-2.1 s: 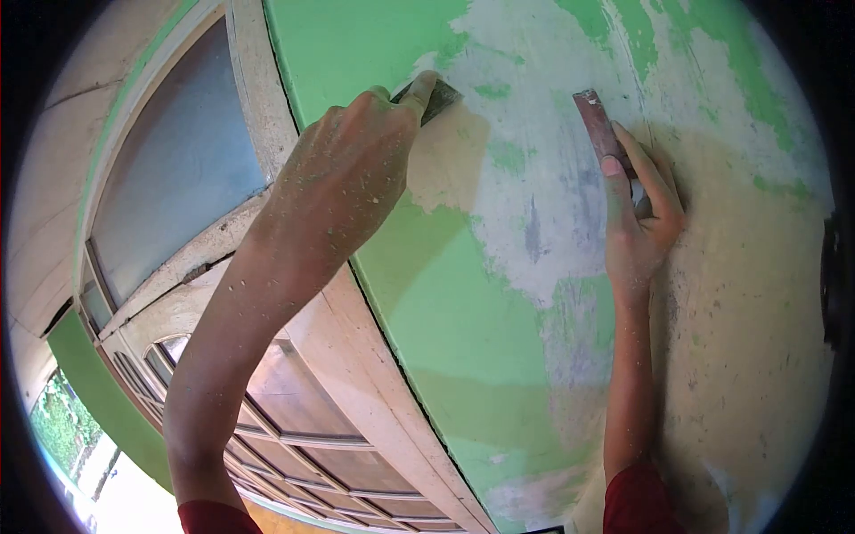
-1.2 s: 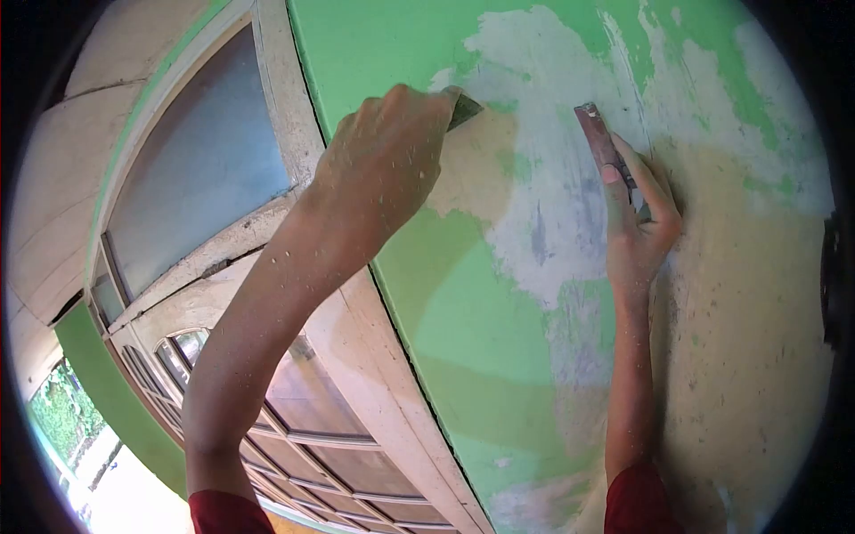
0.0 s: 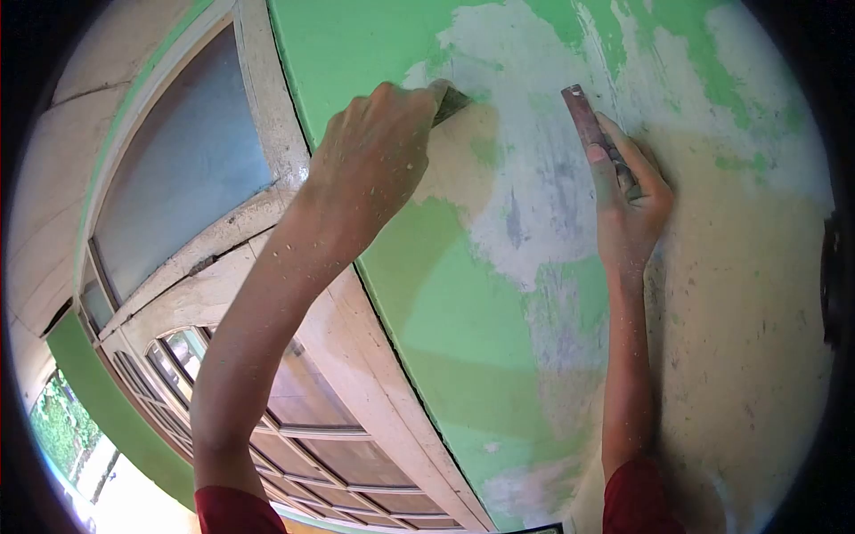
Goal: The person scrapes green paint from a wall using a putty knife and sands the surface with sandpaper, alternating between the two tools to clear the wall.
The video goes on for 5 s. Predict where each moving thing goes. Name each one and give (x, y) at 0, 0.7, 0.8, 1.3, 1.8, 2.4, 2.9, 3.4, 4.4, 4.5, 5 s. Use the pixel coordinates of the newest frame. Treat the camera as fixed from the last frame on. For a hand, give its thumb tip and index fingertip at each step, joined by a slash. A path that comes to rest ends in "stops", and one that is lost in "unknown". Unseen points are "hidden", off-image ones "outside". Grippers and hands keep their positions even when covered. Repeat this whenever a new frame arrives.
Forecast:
putty knife with black and yellow handle: (448, 104) (461, 72) (461, 31) (456, 47) (462, 23) (406, 124) (423, 84) (417, 93) (424, 88) (424, 90) (443, 57)
folded reddish-brown sandpaper: (589, 125) (589, 131) (589, 132) (588, 135) (591, 132) (588, 136) (589, 140) (588, 147) (588, 156) (590, 153) (587, 161)
left hand: (409, 118)/(417, 108) (417, 88)/(433, 71) (414, 48)/(435, 30) (411, 57)/(424, 42) (416, 24)/(424, 21) (362, 147)/(395, 103) (378, 92)/(411, 61) (374, 107)/(388, 93) (373, 97)/(406, 73) (376, 95)/(408, 68) (393, 61)/(423, 43)
right hand: (598, 151)/(599, 114) (602, 156)/(600, 119) (600, 158)/(600, 121) (604, 164)/(602, 124) (602, 159)/(602, 122) (599, 161)/(601, 131) (603, 167)/(602, 132) (602, 170)/(601, 137) (606, 181)/(601, 144) (605, 177)/(603, 149) (607, 186)/(599, 149)

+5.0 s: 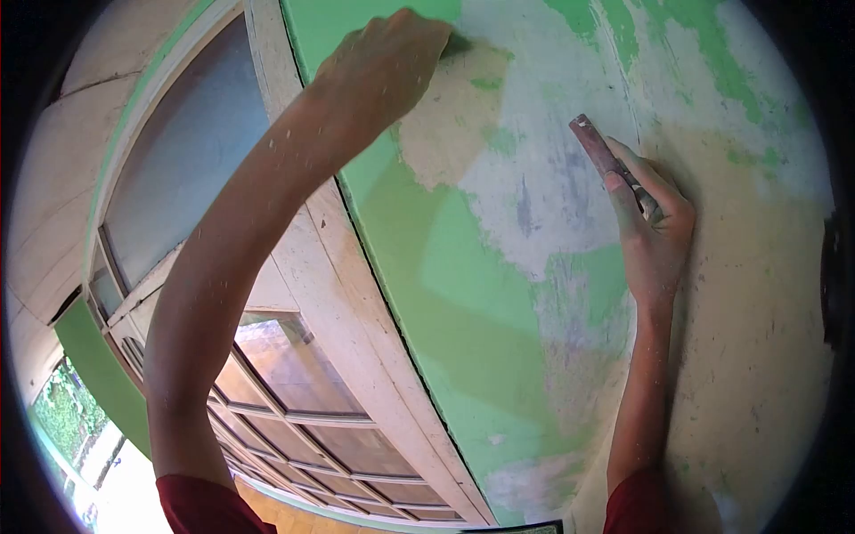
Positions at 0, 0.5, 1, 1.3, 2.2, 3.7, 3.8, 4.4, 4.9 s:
putty knife with black and yellow handle: (454, 45) (449, 59) (434, 70) (439, 67) (454, 51) hidden hidden hidden (258, 321)
folded reddish-brown sandpaper: (598, 151) (600, 155) (602, 156) (602, 163) (607, 176) hidden hidden hidden (542, 107)
left hand: (404, 48)/(434, 31) (398, 75)/(408, 75) (391, 72)/(414, 54) (398, 63)/(413, 50) (412, 59)/(418, 55) unknown
right hand: (618, 177)/(611, 139) (621, 185)/(612, 145) (622, 186)/(613, 144) (622, 191)/(613, 150) (627, 204)/(620, 163) unknown

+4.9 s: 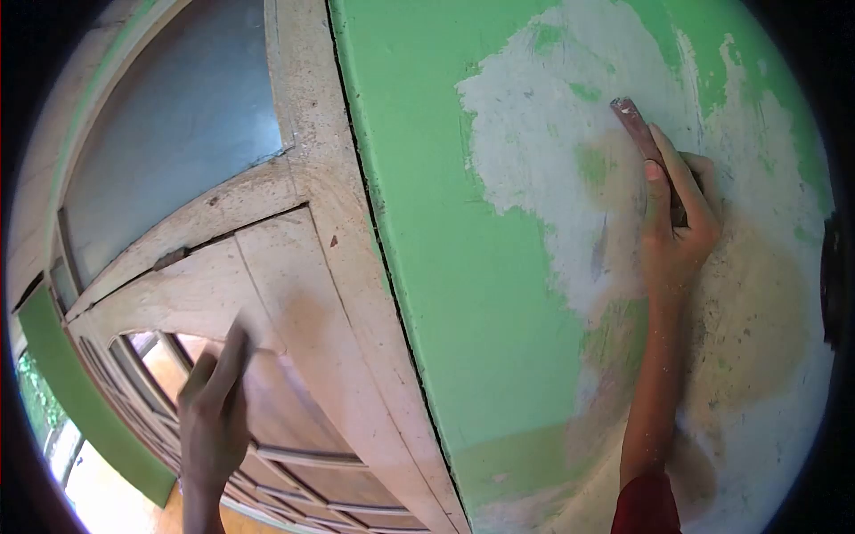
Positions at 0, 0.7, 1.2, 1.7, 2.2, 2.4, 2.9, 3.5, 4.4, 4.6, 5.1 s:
putty knife with black and yellow handle: (232, 367) (461, 118) (436, 138) (473, 98) (457, 95) (490, 77) (490, 73) (492, 78) (545, 33) (508, 56) (548, 13)
folded reddish-brown sandpaper: (643, 138) (656, 139) (656, 137) (666, 140) (667, 146) (668, 146) (673, 151) (672, 152) (673, 157) stops
left hand: (235, 387)/(233, 332) (397, 147)/(461, 93) (396, 142)/(452, 90) (428, 111)/(491, 65) (430, 99)/(485, 58) (434, 92)/(488, 56) (425, 86)/(468, 56) (438, 77)/(472, 53) (480, 32)/(528, 16) (454, 55)/(477, 45) (493, 12)/(509, 6)
right hand: (655, 163)/(655, 127) (668, 166)/(668, 130) (669, 165)/(668, 130) (677, 167)/(677, 133) (678, 174)/(677, 141) (678, 175)/(678, 142) (685, 179)/(683, 146) (688, 181)/(683, 148) (690, 184)/(681, 151) stops

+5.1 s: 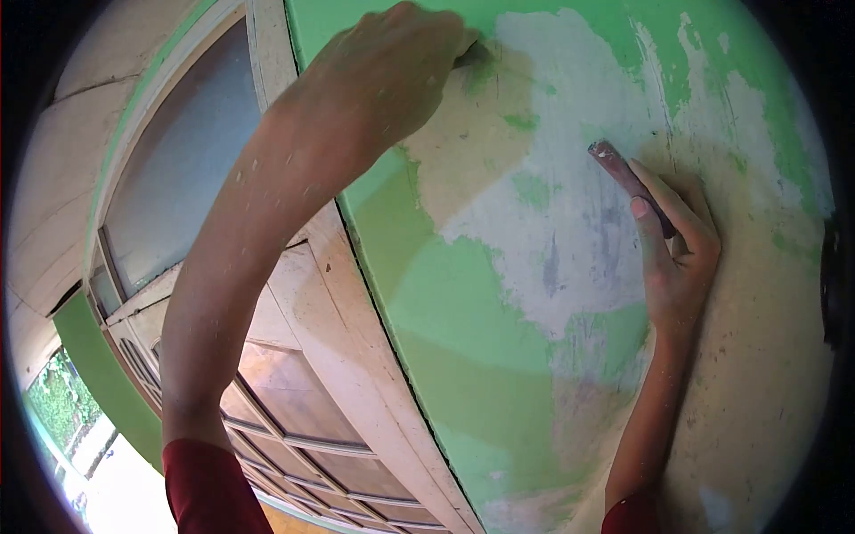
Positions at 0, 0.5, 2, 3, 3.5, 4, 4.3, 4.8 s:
putty knife with black and yellow handle: (470, 55) (463, 87) (419, 525) (456, 238) (492, 204) (493, 214) (498, 182) (528, 190)
folded reddish-brown sandpaper: (623, 174) (622, 177) (507, 255) (545, 255) (576, 256) (558, 240) (567, 198) (606, 204)
left hand: (414, 74)/(436, 56) (408, 87)/(437, 71) (444, 512)/(438, 520) (451, 210)/(453, 192) (436, 211)/(448, 111) (455, 160)/(468, 90) (457, 138)/(468, 79) (481, 134)/(485, 99)
right hand: (645, 204)/(639, 166) (645, 205)/(639, 167) (521, 274)/(479, 256) (473, 364)/(510, 286) (507, 238)/(511, 154) (456, 201)/(474, 150) (455, 165)/(490, 123) (508, 172)/(520, 138)

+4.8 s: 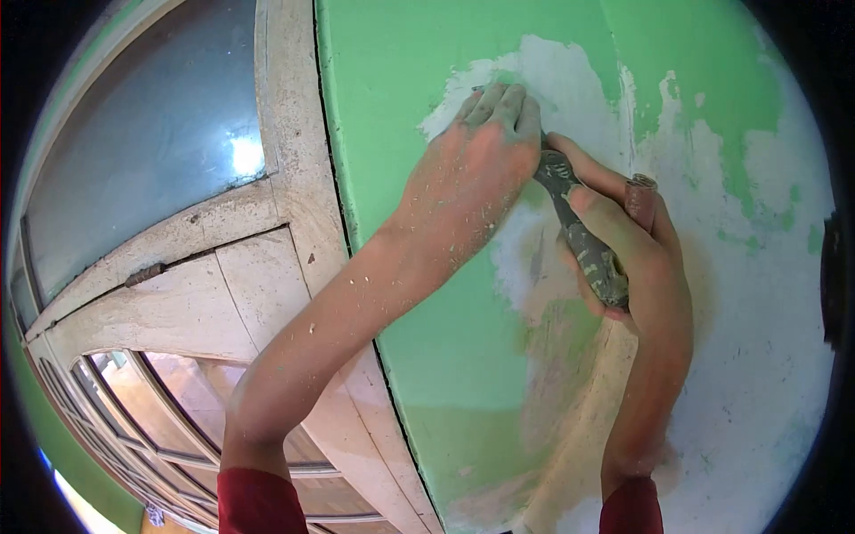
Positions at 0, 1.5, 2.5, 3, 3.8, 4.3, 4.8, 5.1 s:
putty knife with black and yellow handle: (562, 187) (602, 127) (580, 170) (569, 161) (551, 175) (549, 145) (532, 198) (518, 191)
folded reddish-brown sandpaper: (640, 203) (670, 125) (647, 173) (647, 156) (632, 171) (631, 123) (614, 199) (602, 196)
left hand: (511, 134)/(525, 105) (554, 99)/(565, 78) (525, 126)/(543, 82) (508, 122)/(514, 96) (488, 123)/(499, 97) (479, 137)/(498, 105) (473, 162)/(478, 125) (464, 161)/(469, 120)
right hand: (585, 170)/(560, 144) (620, 114)/(597, 104) (601, 163)/(578, 136) (590, 127)/(562, 118) (560, 147)/(542, 128) (564, 148)/(539, 134) (540, 200)/(522, 155) (534, 190)/(517, 151)

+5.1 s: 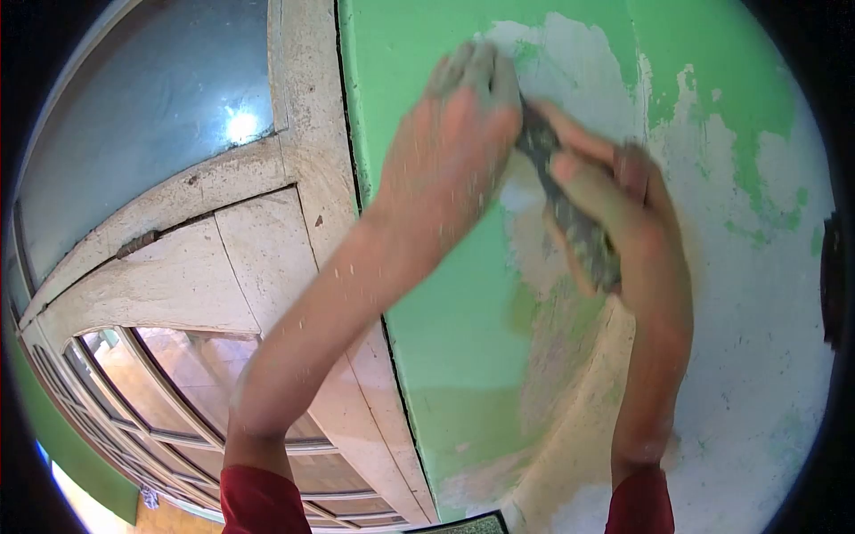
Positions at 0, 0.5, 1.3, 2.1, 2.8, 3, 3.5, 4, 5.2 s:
putty knife with black and yellow handle: (545, 160) (539, 245) (521, 202) (529, 220) (547, 150) (544, 187) (557, 108) (575, 121) (614, 126)
folded reddish-brown sandpaper: (632, 172) (615, 280) (600, 233) (611, 244) (636, 158) (627, 206) (642, 110) (660, 126) (685, 136)
left hand: (488, 127)/(496, 86) (482, 182)/(492, 130) (470, 178)/(481, 107) (474, 156)/(479, 103) (492, 126)/(493, 72) (489, 130)/(491, 83) (502, 100)/(510, 73) (519, 91)/(526, 68) (567, 79)/(579, 67)
right hand: (569, 158)/(546, 120) (549, 241)/(532, 188) (533, 230)/(517, 169) (540, 206)/(514, 165) (580, 148)/(547, 117) (567, 165)/(532, 127) (586, 116)/(550, 105) (607, 111)/(567, 93) (641, 109)/(606, 90)

